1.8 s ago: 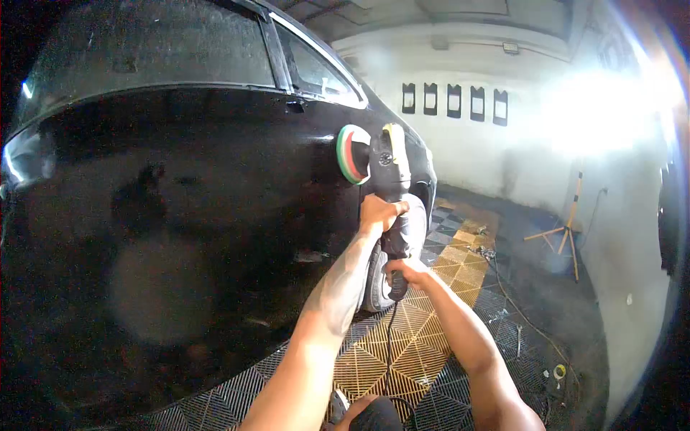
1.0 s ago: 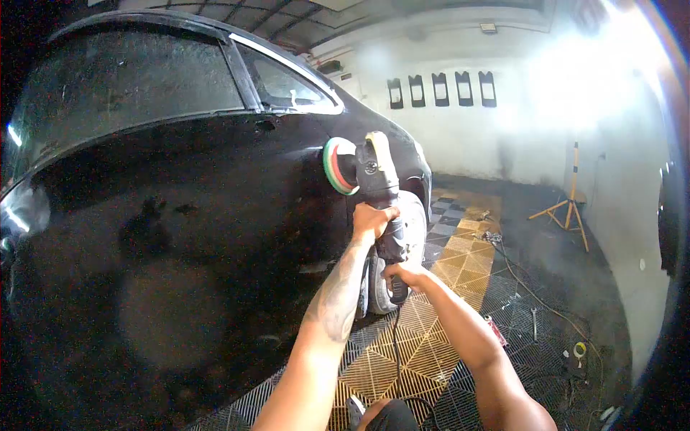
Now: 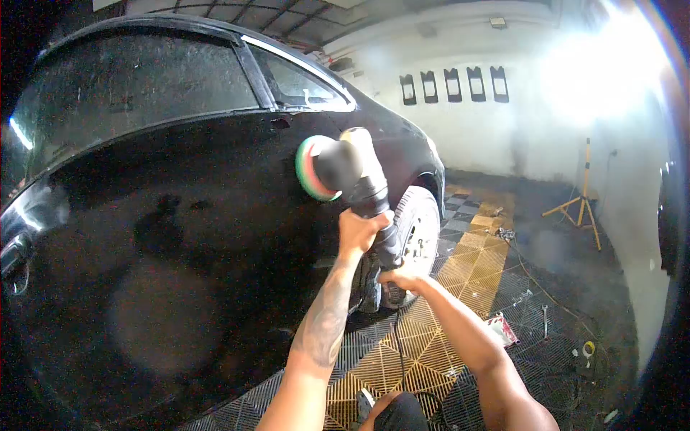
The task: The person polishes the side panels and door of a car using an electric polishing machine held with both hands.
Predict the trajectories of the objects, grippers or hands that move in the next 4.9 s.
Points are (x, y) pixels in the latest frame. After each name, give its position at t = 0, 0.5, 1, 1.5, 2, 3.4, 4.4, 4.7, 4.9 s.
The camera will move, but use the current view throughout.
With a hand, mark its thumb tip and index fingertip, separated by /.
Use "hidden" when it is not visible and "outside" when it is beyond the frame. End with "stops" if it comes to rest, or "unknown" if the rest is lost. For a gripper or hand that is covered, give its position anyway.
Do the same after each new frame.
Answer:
black electric polisher with green pad: (367, 197) (359, 200) (347, 215) (206, 263) (123, 318) (372, 237) (243, 296) (184, 330) (194, 343)
left hand: (389, 215)/(381, 210) (383, 221)/(377, 216) (351, 156)/(336, 132) (184, 170)/(190, 163) (65, 242)/(72, 227) (392, 182)/(389, 177) (222, 236)/(226, 229) (133, 282)/(137, 264) (144, 308)/(144, 293)
right hand: (377, 279)/(381, 279) (367, 284)/(371, 282) (354, 291)/(359, 291) (261, 350)/(266, 346) (211, 393)/(210, 355) (368, 302)/(363, 292) (276, 375)/(285, 335) (248, 389)/(247, 349) (262, 388)/(256, 363)

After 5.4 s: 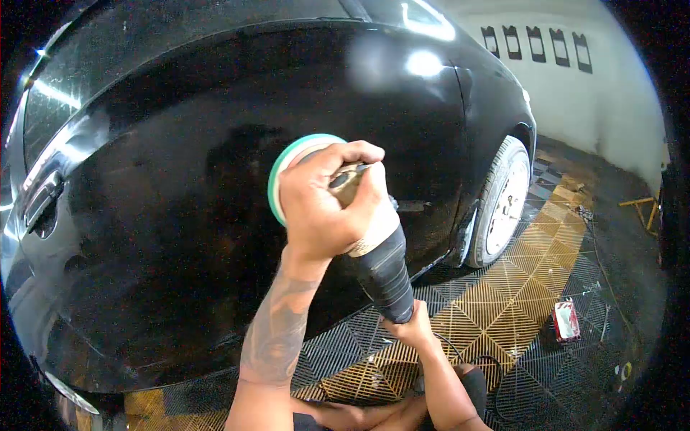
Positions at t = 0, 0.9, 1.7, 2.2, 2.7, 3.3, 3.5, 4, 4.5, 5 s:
black electric polisher with green pad: (372, 239) (474, 221) (397, 251) (280, 297) (322, 295) (425, 254) (444, 245) (439, 254) (402, 270) (359, 288)
left hand: (376, 169)/(376, 156) (501, 171)/(500, 170) (419, 203)/(418, 194) (242, 289)/(232, 277) (320, 284)/(316, 268) (464, 213)/(465, 205) (485, 202)/(484, 201) (483, 218)/(481, 208) (442, 238)/(443, 226) (383, 274)/(382, 258)
right hand: (382, 321)/(389, 312) (427, 300)/(429, 290) (372, 334)/(377, 320) (322, 357)/(329, 347) (351, 355)/(356, 342) (395, 334)/(400, 321) (404, 327)/(407, 312) (395, 328)/(398, 316) (381, 340)/(382, 329) (366, 350)/(370, 340)

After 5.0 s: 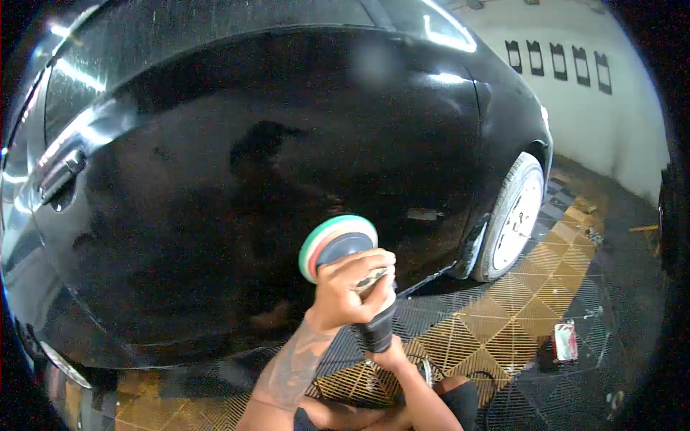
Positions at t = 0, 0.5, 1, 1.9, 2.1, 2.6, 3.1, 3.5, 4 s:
black electric polisher with green pad: (364, 289) (298, 322) (240, 340) (381, 285) (422, 275) (480, 247) (434, 265) (365, 290) (314, 308)
left hand: (387, 275)/(388, 260) (268, 326)/(260, 310) (192, 347)/(181, 333) (415, 258)/(416, 247) (464, 241)/(464, 234) (513, 204)/(509, 203) (473, 221)/(469, 215) (385, 265)/(387, 248) (305, 304)/(304, 286)
right hand: (364, 352)/(370, 342) (334, 366)/(341, 355) (298, 379)/(303, 358) (365, 353)/(371, 347) (377, 346)/(381, 337) (417, 317)/(421, 308) (389, 338)/(391, 327) (361, 352)/(363, 340) (338, 362)/(342, 353)

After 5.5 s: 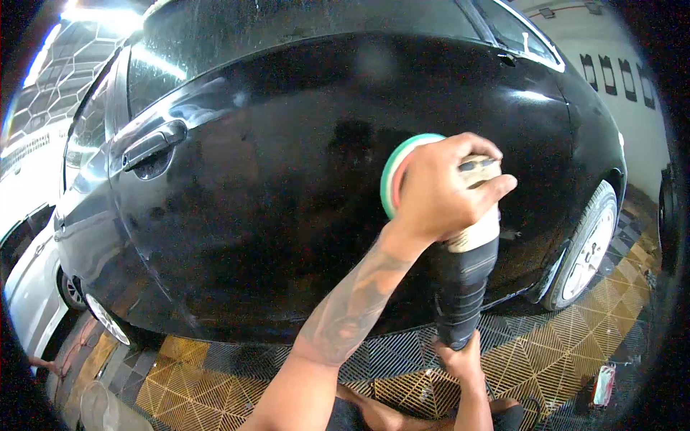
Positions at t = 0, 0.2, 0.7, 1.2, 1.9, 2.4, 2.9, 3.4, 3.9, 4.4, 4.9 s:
black electric polisher with green pad: (464, 239) (495, 210) (362, 186) (249, 198) (350, 182) (410, 176) (462, 176) (381, 171) (294, 185) (223, 209) (256, 199)
left hand: (502, 179)/(493, 160) (523, 131)/(517, 117) (336, 61)/(349, 56) (191, 95)/(216, 79) (313, 50)/(333, 46) (392, 45)/(403, 43) (469, 55)/(471, 55) (363, 45)/(371, 40) (244, 65)/(269, 56) (168, 114)/(188, 100) (199, 90)/(226, 76)
right hand: (433, 340)/(448, 328) (452, 323)/(468, 311) (378, 320)/(397, 294) (325, 318)/(352, 257) (376, 324)/(424, 251) (417, 315)/(458, 250) (448, 306)/(474, 262) (401, 310)/(432, 260) (342, 321)/(382, 254) (294, 330)/(330, 256) (315, 329)/(359, 255)

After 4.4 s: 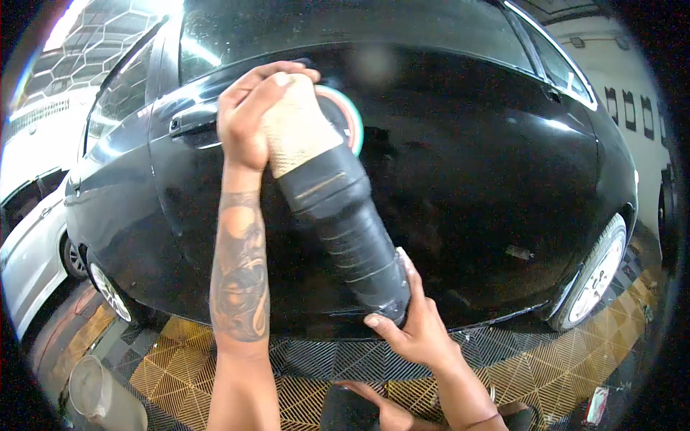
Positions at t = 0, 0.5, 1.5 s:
black electric polisher with green pad: (326, 189) (366, 184) (452, 185)
left hand: (281, 76)/(301, 69) (326, 62)/(350, 58) (446, 65)/(455, 67)
right hand: (367, 320)/(408, 250) (390, 319)/(432, 251) (441, 315)/(482, 254)

